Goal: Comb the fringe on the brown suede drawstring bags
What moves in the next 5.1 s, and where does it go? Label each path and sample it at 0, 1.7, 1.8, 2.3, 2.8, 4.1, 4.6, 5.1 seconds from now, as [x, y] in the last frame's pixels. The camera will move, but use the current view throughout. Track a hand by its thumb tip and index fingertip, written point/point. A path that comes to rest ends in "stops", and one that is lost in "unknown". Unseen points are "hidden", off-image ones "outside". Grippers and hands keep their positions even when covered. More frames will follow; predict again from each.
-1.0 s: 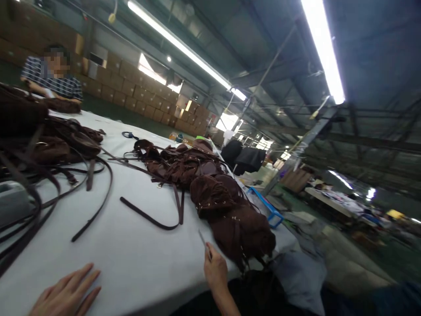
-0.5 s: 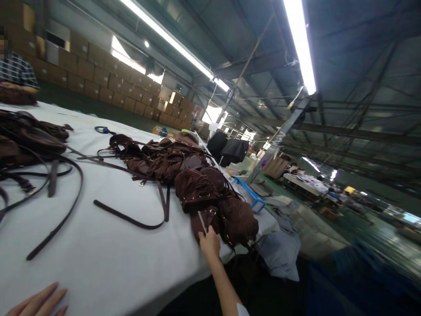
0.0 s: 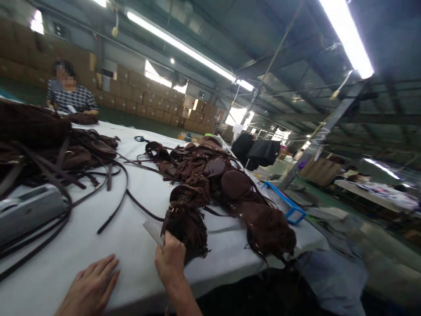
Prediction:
small pale comb: [154, 232] hidden hidden hidden hidden outside outside outside

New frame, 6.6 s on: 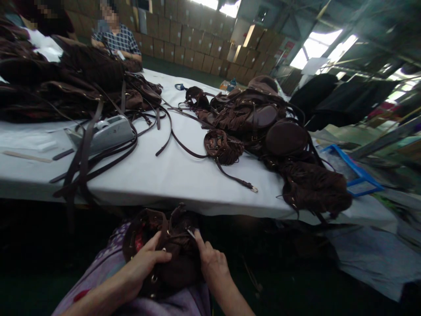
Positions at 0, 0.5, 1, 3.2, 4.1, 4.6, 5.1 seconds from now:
small pale comb: [191, 234] [193, 225] [194, 216] hidden hidden [224, 149] [203, 133]
brown suede fringed drawstring bag: [168, 253] [151, 236] [162, 249] hidden [143, 200] [152, 175] [155, 174]
left hand: [172, 255]/[174, 229] [178, 225]/[180, 218] [160, 230]/[166, 231] unknown

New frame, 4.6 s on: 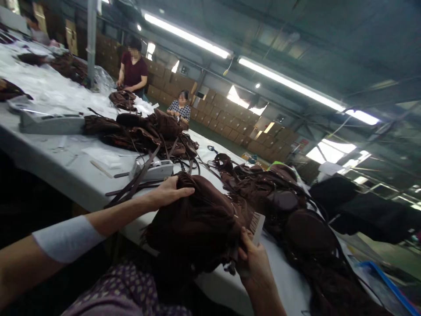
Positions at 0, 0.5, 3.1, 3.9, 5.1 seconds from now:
small pale comb: [257, 228] [233, 202] [193, 204] [139, 236] [178, 177]
brown suede fringed drawstring bag: [196, 226] [183, 221] [158, 211] [155, 205] [154, 199]
left hand: [196, 192]/[194, 188] [186, 187]/[188, 185] [168, 167]/[166, 167] [175, 156]/[172, 160] [172, 156]/[171, 155]
right hand: [240, 225]/[239, 232] [227, 204]/[226, 202] [200, 209]/[193, 208] [150, 238]/[144, 239] [166, 174]/[165, 178]

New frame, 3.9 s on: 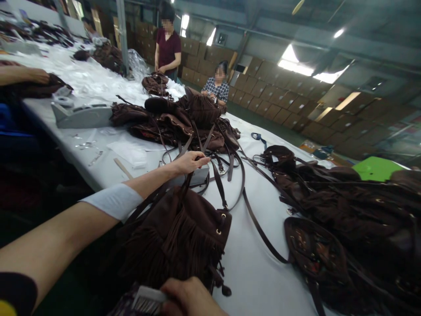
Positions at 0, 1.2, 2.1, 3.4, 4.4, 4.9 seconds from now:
small pale comb: [150, 301] [214, 199] hidden outside [169, 299] [164, 310]
brown suede fringed drawstring bag: [178, 241] [175, 235] [158, 255] outside [224, 271] [211, 271]
left hand: [210, 160]/[204, 165] [204, 160]/[204, 158] [208, 156]/[206, 153] [264, 260]/[241, 259] [254, 220]/[250, 211] [221, 228]/[217, 219]
right hand: [167, 311]/[157, 309] [195, 194]/[193, 196] unknown

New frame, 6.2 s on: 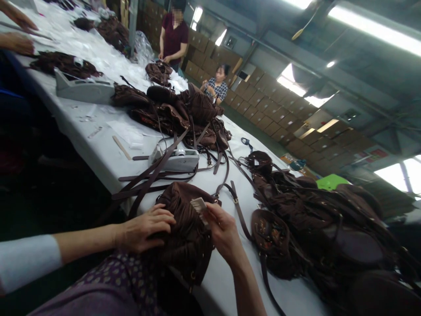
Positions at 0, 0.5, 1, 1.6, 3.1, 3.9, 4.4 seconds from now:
small pale comb: [200, 209] [178, 213] [178, 219] [170, 235] [196, 224] [195, 236] [191, 254]
brown suede fringed drawstring bag: [183, 230] [180, 236] [180, 234] [180, 233] [177, 239] [179, 241] [187, 243]
left hand: [162, 238]/[169, 235] [201, 201]/[199, 199] [199, 198]/[200, 199] [199, 199]/[200, 199] [185, 221]/[200, 212] [185, 238]/[188, 237] [198, 233]/[195, 230]
right hand: [203, 212]/[196, 206] [191, 222]/[179, 214] [188, 223]/[183, 226] [185, 237]/[180, 239] [198, 222]/[199, 239] [196, 236]/[196, 253] [195, 252]/[196, 271]

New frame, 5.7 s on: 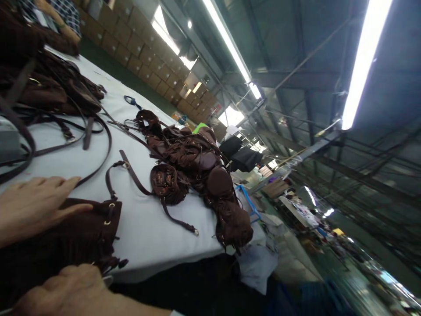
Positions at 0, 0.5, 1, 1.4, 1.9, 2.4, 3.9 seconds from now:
small pale comb: hidden outside outside [120, 285] outside [140, 254] outside
brown suede fringed drawstring bag: hidden [58, 257] [59, 257] [44, 266] [37, 268] [14, 272] [55, 256]

